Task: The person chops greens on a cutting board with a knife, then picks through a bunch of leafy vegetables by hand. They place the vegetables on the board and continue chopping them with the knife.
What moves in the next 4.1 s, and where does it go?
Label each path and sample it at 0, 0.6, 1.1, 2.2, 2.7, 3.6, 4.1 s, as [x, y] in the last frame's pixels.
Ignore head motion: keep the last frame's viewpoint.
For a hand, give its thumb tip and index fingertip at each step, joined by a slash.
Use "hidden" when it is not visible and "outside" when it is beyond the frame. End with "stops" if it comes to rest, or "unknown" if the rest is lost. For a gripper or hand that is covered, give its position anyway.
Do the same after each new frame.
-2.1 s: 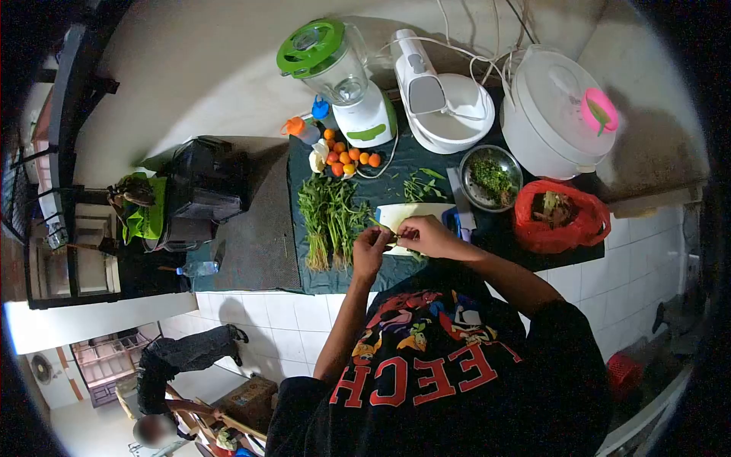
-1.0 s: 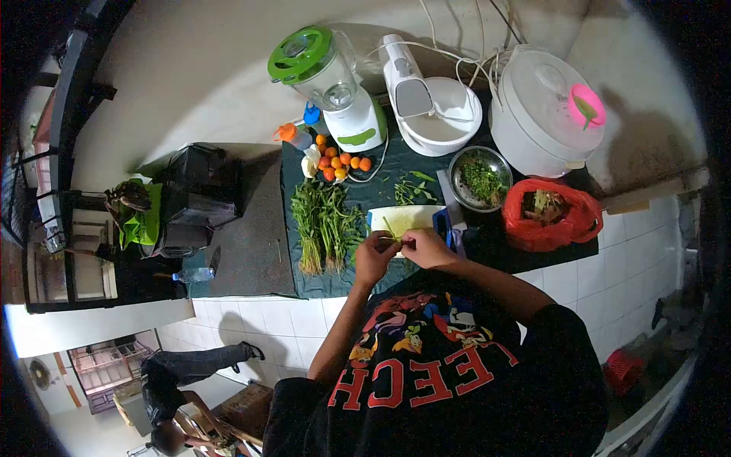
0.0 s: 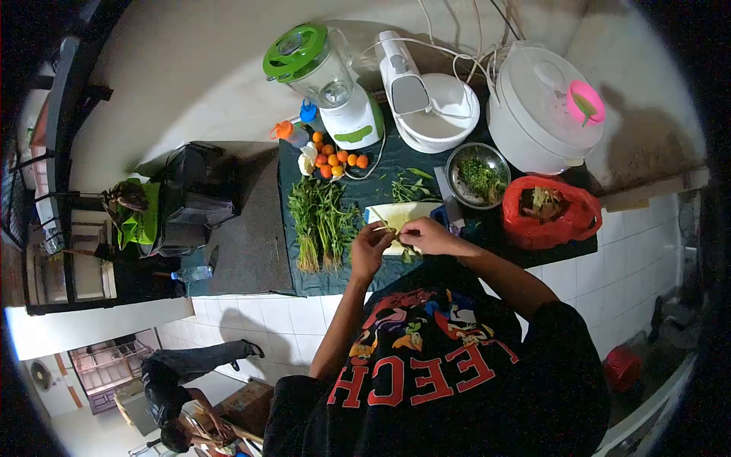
leafy water spinach stem: [395, 233] [394, 233] [393, 233] [388, 231] [381, 226] [390, 228] [388, 228]
left hand: [390, 231]/[386, 222] [392, 232]/[388, 228] [393, 236]/[390, 233] [384, 228]/[383, 222] [390, 234]/[388, 227] [360, 247]/[360, 242] [364, 250]/[361, 246]
right hand: [402, 236]/[402, 233] [401, 233]/[402, 230] [398, 241]/[402, 237] [398, 235]/[398, 232] [412, 217]/[417, 217] [401, 240]/[398, 236] [394, 250]/[395, 244]

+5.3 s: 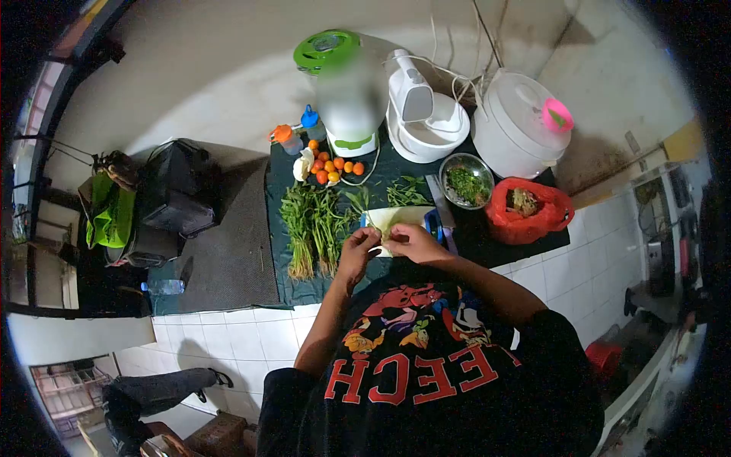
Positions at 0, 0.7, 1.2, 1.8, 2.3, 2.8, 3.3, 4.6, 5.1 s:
leafy water spinach stem: [372, 224] [352, 217] [376, 203] [379, 213] [367, 205] [377, 205] [385, 211] [373, 231] [365, 227]
left hand: [375, 230]/[376, 232] [353, 216]/[353, 215] [380, 217]/[376, 216] [378, 218]/[380, 220] [368, 211]/[371, 213] [374, 214]/[375, 211] [377, 213]/[378, 214] [371, 221]/[368, 218] [359, 223]/[357, 216]
right hand: [387, 241]/[391, 238] [410, 217]/[414, 214] [376, 205]/[377, 203] [383, 215]/[385, 213] [394, 191]/[400, 196] [377, 204]/[379, 206] [384, 213]/[388, 211] [395, 205]/[398, 204] [388, 224]/[382, 215]

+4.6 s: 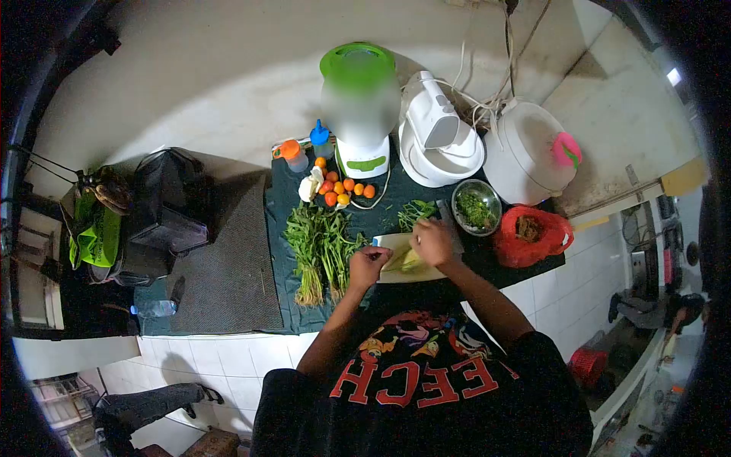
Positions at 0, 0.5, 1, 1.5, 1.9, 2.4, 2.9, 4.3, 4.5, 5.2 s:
leafy water spinach stem: [393, 262] [381, 256] [394, 248] [407, 232] [392, 262] [403, 259] [409, 246] [400, 250] [395, 253] [394, 254]
left hand: [391, 252]/[387, 248] [375, 252]/[373, 244] [394, 245]/[390, 235] [402, 225]/[402, 226] [390, 272]/[392, 260] [395, 263]/[397, 255] [405, 256]/[404, 244] [401, 253]/[394, 251] [396, 248]/[393, 248] [389, 245]/[390, 244]
right hand: [415, 236]/[419, 235] [404, 252]/[398, 243] [426, 246]/[428, 243] [412, 233]/[410, 231] [418, 217]/[417, 211] [412, 258]/[411, 254] [409, 247]/[407, 243] [402, 255]/[405, 253] [414, 237]/[417, 237] [406, 241]/[406, 235]

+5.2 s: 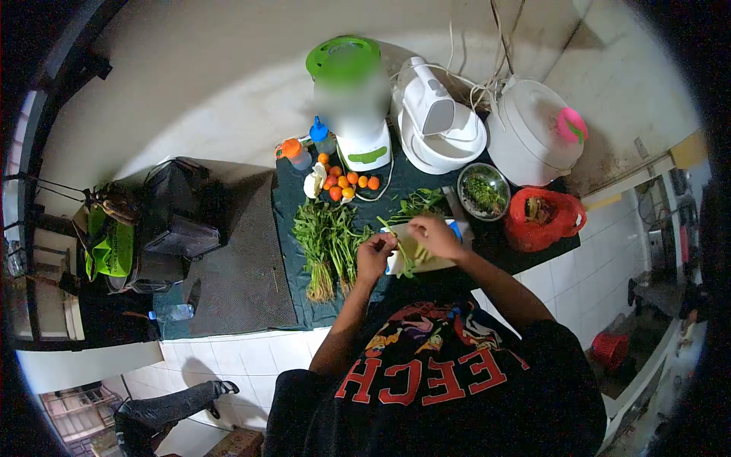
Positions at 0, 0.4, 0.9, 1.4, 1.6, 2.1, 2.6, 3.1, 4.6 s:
leafy water spinach stem: [399, 244] [407, 250] [417, 263] [385, 239] [387, 236] [395, 231] [400, 226] [407, 227] [401, 229]
left hand: [394, 235]/[394, 235] [401, 244]/[399, 242] [416, 261]/[410, 259] [390, 239]/[387, 241] [388, 235]/[387, 232] [400, 232]/[398, 228] [407, 231]/[402, 233] [411, 231]/[406, 229] [400, 232]/[397, 224]
right hand: [410, 230]/[410, 225] [407, 250]/[410, 245] [421, 263]/[425, 259] [412, 231]/[408, 223] [406, 244]/[405, 237] [415, 237]/[412, 236] [423, 239]/[422, 237] [418, 242]/[420, 238] [412, 246]/[413, 241]

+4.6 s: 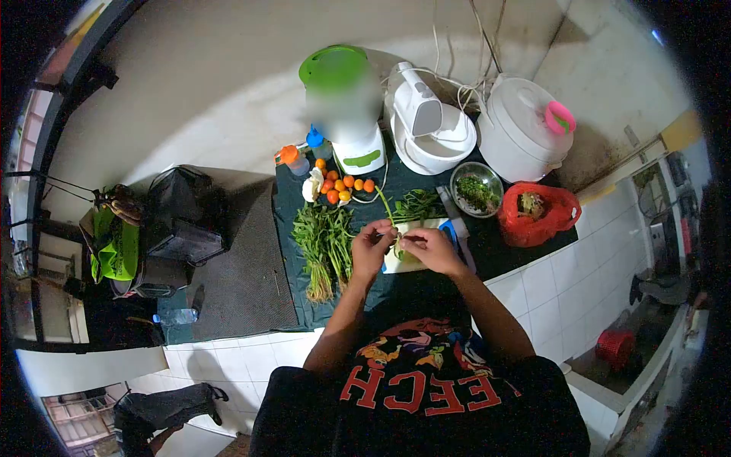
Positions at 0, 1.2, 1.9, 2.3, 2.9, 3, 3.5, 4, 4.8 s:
long knife with lilac handle: [456, 219] [456, 219] [456, 219] [456, 219] [456, 219] [456, 219] [456, 219] [456, 219] [439, 241]
leafy water spinach stem: [393, 225] [383, 219] [383, 221] [380, 219] [384, 224] [385, 224] [406, 259] [414, 247] [410, 244]
left hand: [392, 229]/[390, 221] [389, 229]/[384, 218] [389, 229]/[383, 218] [390, 230]/[386, 219] [391, 243]/[387, 238] [391, 243]/[388, 234] [389, 266]/[391, 260] [402, 258]/[400, 254] [400, 254]/[404, 248]
right hand: [404, 241]/[405, 237] [416, 206]/[418, 201] [397, 238]/[394, 238] [404, 235]/[402, 241] [423, 201]/[424, 198] [418, 209]/[422, 200] [410, 254]/[409, 251] [423, 243]/[426, 232] [446, 268]/[454, 270]

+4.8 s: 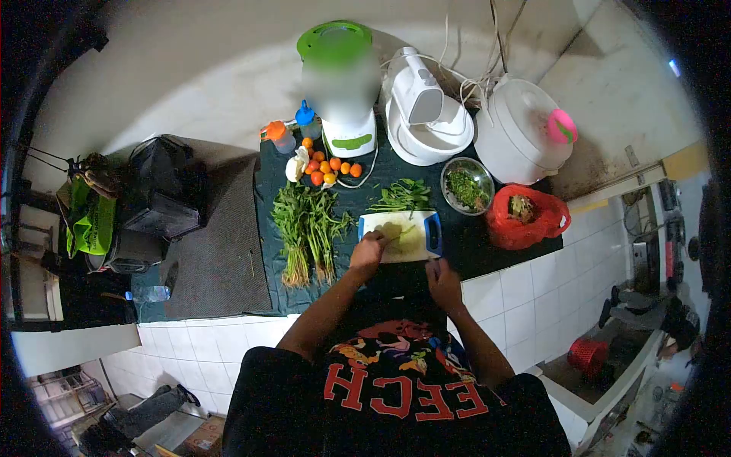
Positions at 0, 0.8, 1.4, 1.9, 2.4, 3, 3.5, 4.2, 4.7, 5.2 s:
long knife with lilac handle: [431, 238] [403, 237] [443, 247] [437, 250] [416, 253] [421, 265] [436, 249] [473, 275] [546, 253] [672, 352]
leafy water spinach stem: [394, 235] [392, 233] [405, 226] [407, 222] hidden hidden hidden hidden hidden hidden
left hand: [383, 244]/[387, 239] [378, 238]/[382, 234] [400, 224]/[404, 217] [407, 230]/[408, 221] [366, 231]/[366, 226] [356, 245]/[357, 239] [359, 253]/[361, 247] [401, 247]/[401, 243] [432, 265]/[433, 257] [456, 279]/[457, 273]
right hand: [429, 263]/[437, 266] [412, 261]/[418, 264] [444, 282]/[446, 287] [447, 283]/[451, 289] [428, 272]/[438, 272] [445, 284]/[454, 286] [449, 263]/[455, 265] [479, 292]/[471, 296] [472, 280]/[467, 270] [505, 286]/[478, 274]

